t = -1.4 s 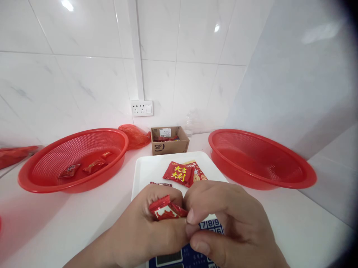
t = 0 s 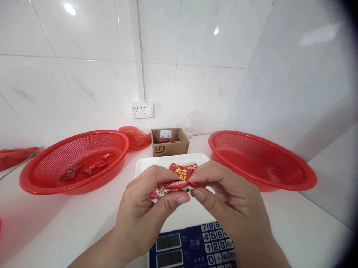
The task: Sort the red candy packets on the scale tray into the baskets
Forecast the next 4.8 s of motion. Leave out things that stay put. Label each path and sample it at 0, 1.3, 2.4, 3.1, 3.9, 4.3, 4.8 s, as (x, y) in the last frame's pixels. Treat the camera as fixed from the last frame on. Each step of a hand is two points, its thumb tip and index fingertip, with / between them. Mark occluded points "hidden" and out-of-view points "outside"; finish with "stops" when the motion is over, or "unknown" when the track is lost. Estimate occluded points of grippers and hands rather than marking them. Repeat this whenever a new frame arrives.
small red and white candy packet: (178, 185) (190, 185) (201, 172) (207, 172) (205, 169) (216, 176) (212, 171)
left hand: (184, 191)/(186, 185) (185, 181)/(182, 186) (153, 195)/(146, 187) (149, 207)/(138, 189) (146, 219)/(140, 189) (145, 222)/(142, 194) (155, 218)/(149, 194)
right hand: (190, 187)/(190, 184) (175, 187)/(189, 193) (187, 166)/(195, 185) (191, 164)/(194, 180) (189, 164)/(189, 169) (196, 166)/(197, 181) (196, 163)/(194, 175)

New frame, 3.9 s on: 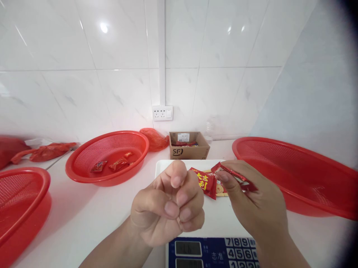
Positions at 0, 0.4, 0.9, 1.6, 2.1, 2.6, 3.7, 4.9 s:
small red and white candy packet: (235, 177) (249, 186) (245, 180) (248, 184) (246, 183) (246, 182) (233, 174) (277, 177)
left hand: (181, 217)/(174, 187) (181, 219)/(176, 192) (189, 217)/(181, 193) (192, 243)/(172, 196) (192, 240)/(168, 195) (193, 242)/(166, 196) (200, 253)/(168, 200) (202, 198)/(184, 211)
right hand: (216, 169)/(215, 174) (224, 172)/(224, 188) (225, 170)/(221, 181) (223, 172)/(222, 181) (222, 172)/(223, 182) (223, 172)/(222, 179) (219, 170)/(212, 167) (283, 162)/(272, 199)

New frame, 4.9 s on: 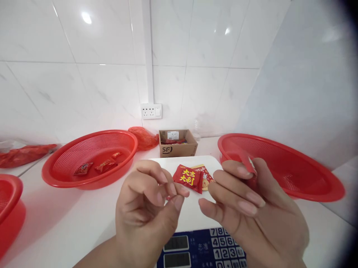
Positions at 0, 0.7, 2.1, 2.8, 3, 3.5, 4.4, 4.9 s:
small red and white candy packet: (249, 168) (260, 167) (184, 169) (190, 199) stops
dark red Sweet Sugar packet: hidden (176, 201) (176, 201) (168, 188) (175, 182) (210, 172) (197, 172) (196, 165)
left hand: (184, 194)/(163, 208) (186, 200)/(179, 211) (184, 165)/(184, 169) (168, 189)/(169, 190) (177, 186)/(179, 187) (201, 172)/(197, 169) (190, 162)/(180, 182) (191, 161)/(191, 165)
right hand: (253, 154)/(246, 189) (259, 156)/(242, 184) (190, 170)/(186, 171) (193, 172)/(187, 166) (185, 180)/(181, 175) (203, 163)/(213, 183) (191, 176)/(195, 195) (193, 169)/(191, 182)

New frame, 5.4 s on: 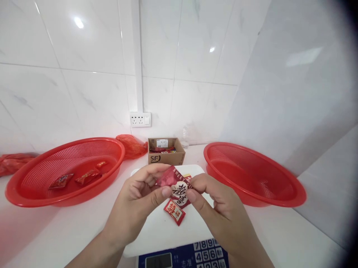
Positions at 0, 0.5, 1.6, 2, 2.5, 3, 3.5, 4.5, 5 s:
dark red Sweet Sugar packet: (178, 188) (174, 184) (182, 190) (181, 207) (176, 195) (172, 187) (173, 187) (157, 195) (146, 194)
red plastic basket: (253, 174) (253, 174) (253, 174) (253, 174) (253, 174) (253, 174) (253, 174) (253, 174) (256, 184)
left hand: (171, 186)/(170, 169) (172, 189)/(172, 175) (183, 190)/(184, 200) (187, 196)/(182, 210) (171, 179)/(170, 197) (176, 190)/(176, 186) (175, 189)/(178, 187) (156, 184)/(157, 193) (180, 216)/(181, 188)
right hand: (187, 188)/(192, 204) (175, 189)/(174, 189) (186, 185)/(190, 192) (191, 183)/(205, 210) (187, 181)/(192, 203) (179, 189)/(175, 180) (181, 189)/(177, 185) (218, 190)/(215, 177) (270, 214)/(251, 201)

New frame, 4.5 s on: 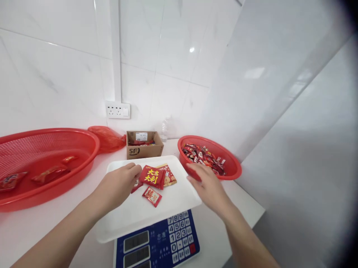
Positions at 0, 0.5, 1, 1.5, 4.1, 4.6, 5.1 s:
dark red Sweet Sugar packet: (136, 185) (124, 185) stops
red plastic basket: (42, 167) (42, 167) (42, 167) (42, 167) (42, 167) outside hidden
red plastic basket: (209, 158) (217, 169) (230, 185) (229, 187) (223, 184) (221, 182) (225, 184)
left hand: (135, 174)/(136, 183) (157, 201)/(158, 177) (160, 204)/(164, 180) (136, 208)/(141, 184) outside unknown
right hand: (189, 175)/(187, 165) (223, 189)/(212, 182) (216, 198)/(203, 189) (212, 176)/(205, 176) (203, 199)/(197, 184) stops

